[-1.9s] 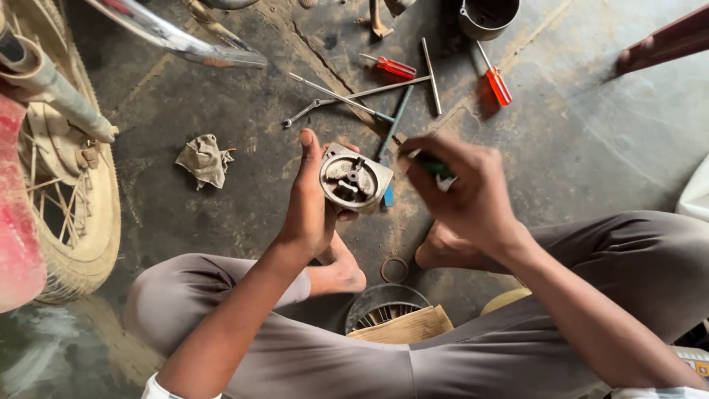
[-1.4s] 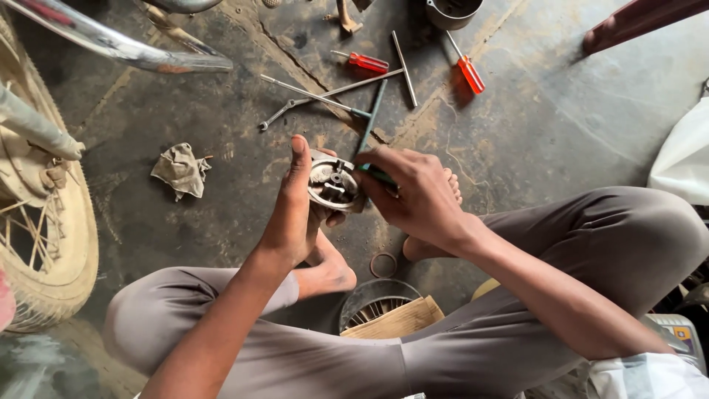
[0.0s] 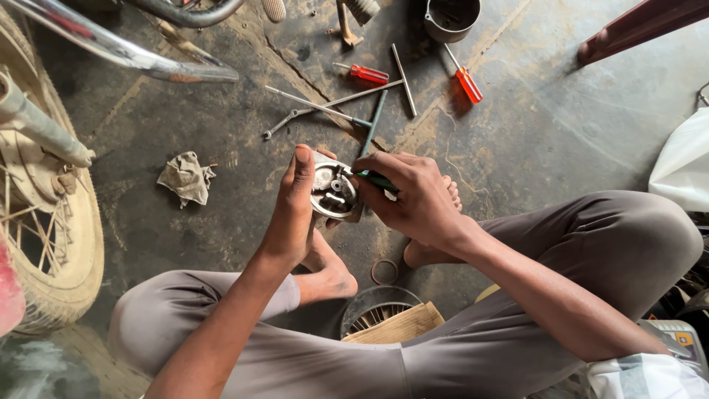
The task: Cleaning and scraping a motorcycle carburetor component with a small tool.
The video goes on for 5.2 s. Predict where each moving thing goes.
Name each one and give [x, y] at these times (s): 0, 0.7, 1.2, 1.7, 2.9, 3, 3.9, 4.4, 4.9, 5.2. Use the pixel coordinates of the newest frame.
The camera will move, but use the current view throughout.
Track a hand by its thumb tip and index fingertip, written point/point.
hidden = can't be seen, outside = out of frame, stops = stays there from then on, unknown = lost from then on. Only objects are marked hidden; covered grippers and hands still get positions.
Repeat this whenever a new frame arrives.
metal carburetor bowl: [335, 188] [329, 201] [327, 207] [323, 206] [289, 216] [290, 219] [283, 220] [276, 211] [289, 220] [290, 225]
small green-handled screwdriver: [377, 181] [376, 181] [373, 191] [370, 182] [357, 234] [362, 218] [344, 237] hidden hidden hidden
left hand: [297, 150]/[333, 159] [283, 152]/[336, 174] [298, 168]/[331, 178] [299, 177]/[323, 174] [263, 245]/[299, 174] [268, 242]/[299, 175] [278, 267]/[327, 197] [277, 260]/[303, 209] [305, 259]/[320, 222] [299, 267]/[327, 218]
right hand: [358, 185]/[356, 168] [361, 191]/[353, 175] [353, 209]/[350, 197] [348, 196]/[342, 181] [339, 242]/[335, 231] [343, 221]/[338, 206] [343, 239]/[335, 218] [357, 247]/[336, 229] [356, 248]/[336, 232] [356, 248]/[341, 238]

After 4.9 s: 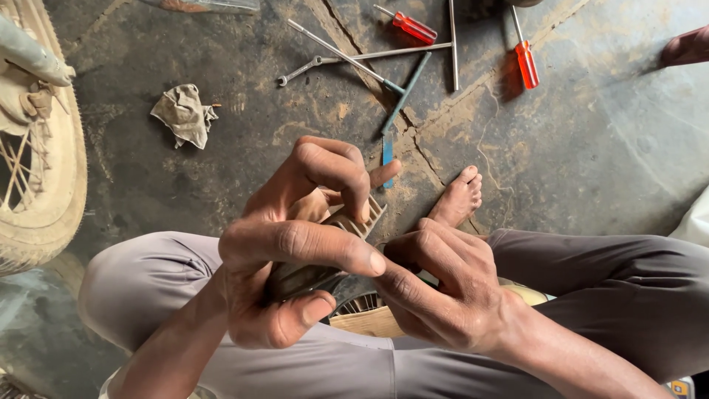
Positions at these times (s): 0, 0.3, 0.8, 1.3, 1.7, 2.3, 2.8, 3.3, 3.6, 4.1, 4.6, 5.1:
metal carburetor bowl: [322, 249] [320, 251] [315, 271] [319, 281] [320, 253] [314, 255] [321, 259] [343, 238] [346, 240] [346, 239] [327, 229] [324, 227]
small green-handled screwdriver: hidden hidden hidden hidden hidden [379, 269] hidden hidden hidden hidden hidden [361, 230]
left hand: [333, 305]/[365, 267] [321, 309]/[372, 257] [345, 300]/[376, 249] [346, 308]/[383, 259] [328, 282]/[374, 230] [264, 335]/[381, 222] [285, 326]/[389, 225] [305, 277]/[390, 202] [309, 280]/[396, 204] [312, 261]/[388, 199] [265, 249]/[366, 188] [279, 241]/[363, 181]
right hand: [382, 269]/[368, 255] [381, 268]/[371, 262] [382, 278]/[362, 265] [372, 287]/[364, 271] [369, 268]/[357, 251] [361, 275]/[361, 247] [364, 282]/[352, 252] [369, 268]/[354, 235] [369, 268]/[358, 238] [366, 265]/[351, 236] [345, 294]/[335, 282] [360, 242]/[358, 206]

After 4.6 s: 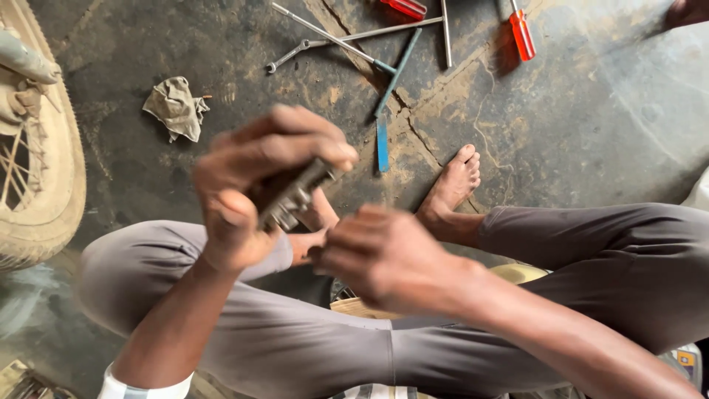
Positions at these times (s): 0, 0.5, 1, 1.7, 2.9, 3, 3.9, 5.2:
metal carburetor bowl: [294, 194] [292, 193] [290, 193] [284, 184] [280, 183] [285, 184] [292, 190] [295, 162]
small green-handled screwdriver: hidden [343, 203] [365, 205] [367, 205] [353, 214] [352, 216] [358, 218] [363, 189]
left hand: [221, 208]/[337, 156] [237, 201]/[335, 150] [224, 199]/[334, 148] [218, 195]/[332, 136] [214, 203]/[334, 139] [220, 205]/[333, 136] [228, 209]/[339, 150] [260, 122]/[328, 107]
right hand: [334, 269]/[322, 257] [343, 216]/[337, 179] [334, 212]/[322, 199] [355, 202]/[349, 181] [342, 210]/[326, 176] [337, 210]/[326, 183] [334, 221]/[325, 190] [352, 187]/[347, 159]

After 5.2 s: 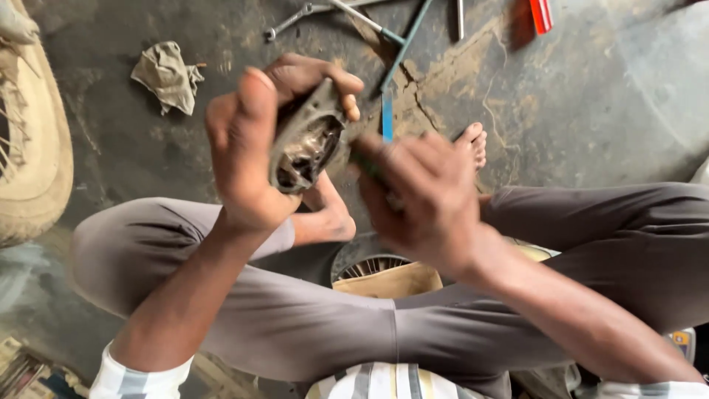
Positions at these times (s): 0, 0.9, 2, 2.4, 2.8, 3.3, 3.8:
metal carburetor bowl: [309, 142] [311, 141] [312, 149] [322, 142] [334, 148] [335, 145] [320, 147]
small green-handled screwdriver: [374, 173] hidden [377, 179] [384, 173] [375, 186] [378, 188] [364, 163]
left hand: [274, 95]/[342, 82] [243, 53]/[336, 81] [232, 55]/[323, 89] [280, 94]/[340, 103] [315, 121]/[353, 114] [310, 109]/[358, 118] [255, 67]/[338, 105]
right hand: [362, 170]/[359, 141] [340, 201]/[332, 176] [358, 176]/[349, 151] [362, 165]/[359, 149] [351, 178]/[348, 162] [354, 177]/[349, 153] [357, 169]/[351, 143]

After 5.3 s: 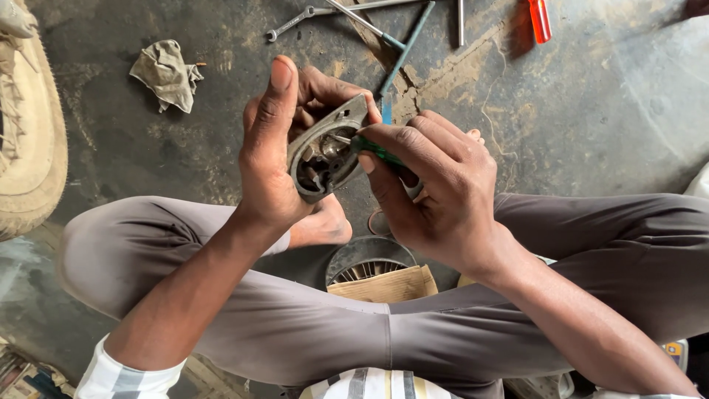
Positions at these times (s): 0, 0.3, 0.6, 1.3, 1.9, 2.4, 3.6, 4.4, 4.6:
metal carburetor bowl: [329, 152] [328, 153] [331, 155] [329, 151] [326, 149] [326, 147] [321, 136] stops
small green-handled screwdriver: [379, 152] [377, 158] [379, 165] [372, 157] [360, 163] hidden [359, 170] [365, 175] [367, 168]
left hand: [270, 70]/[352, 116] [267, 72]/[352, 116] [275, 83]/[352, 124] [242, 71]/[354, 118] [235, 79]/[341, 121] [237, 74]/[335, 120] [237, 72]/[319, 104] [248, 83]/[322, 109] [248, 69]/[326, 108]
right hand: [368, 157]/[368, 136] [366, 162]/[363, 135] [364, 164]/[362, 140] [365, 159]/[363, 129] [354, 162]/[353, 130] [348, 164]/[346, 139] [345, 160]/[354, 143] [344, 166]/[355, 144] [347, 163]/[357, 137]

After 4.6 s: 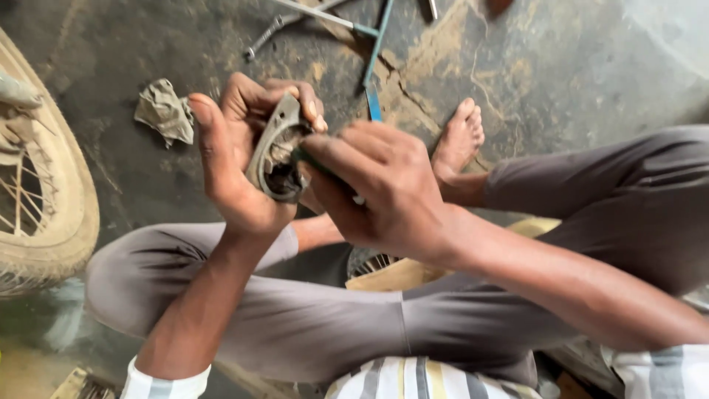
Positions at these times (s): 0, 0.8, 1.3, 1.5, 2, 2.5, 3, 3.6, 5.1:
metal carburetor bowl: [281, 153] [294, 163] [294, 161] [298, 161] [291, 156] [296, 154] [297, 156] [298, 145] [300, 150]
small green-handled screwdriver: [325, 172] [341, 176] [342, 177] [342, 147] [323, 196] hidden hidden hidden hidden
left hand: [190, 107]/[278, 123] [248, 89]/[311, 122] [245, 91]/[308, 111] [254, 91]/[309, 120] [240, 91]/[296, 108] [236, 82]/[308, 109] [239, 72]/[328, 110] [235, 77]/[314, 101] [240, 84]/[310, 111]
right hand: [306, 171]/[306, 145] [316, 171]/[307, 158] [314, 171]/[307, 157] [323, 145]/[312, 122] [305, 189]/[299, 170] [308, 190]/[297, 161] [314, 172]/[299, 150] [320, 211]/[285, 165] [325, 219]/[283, 176]

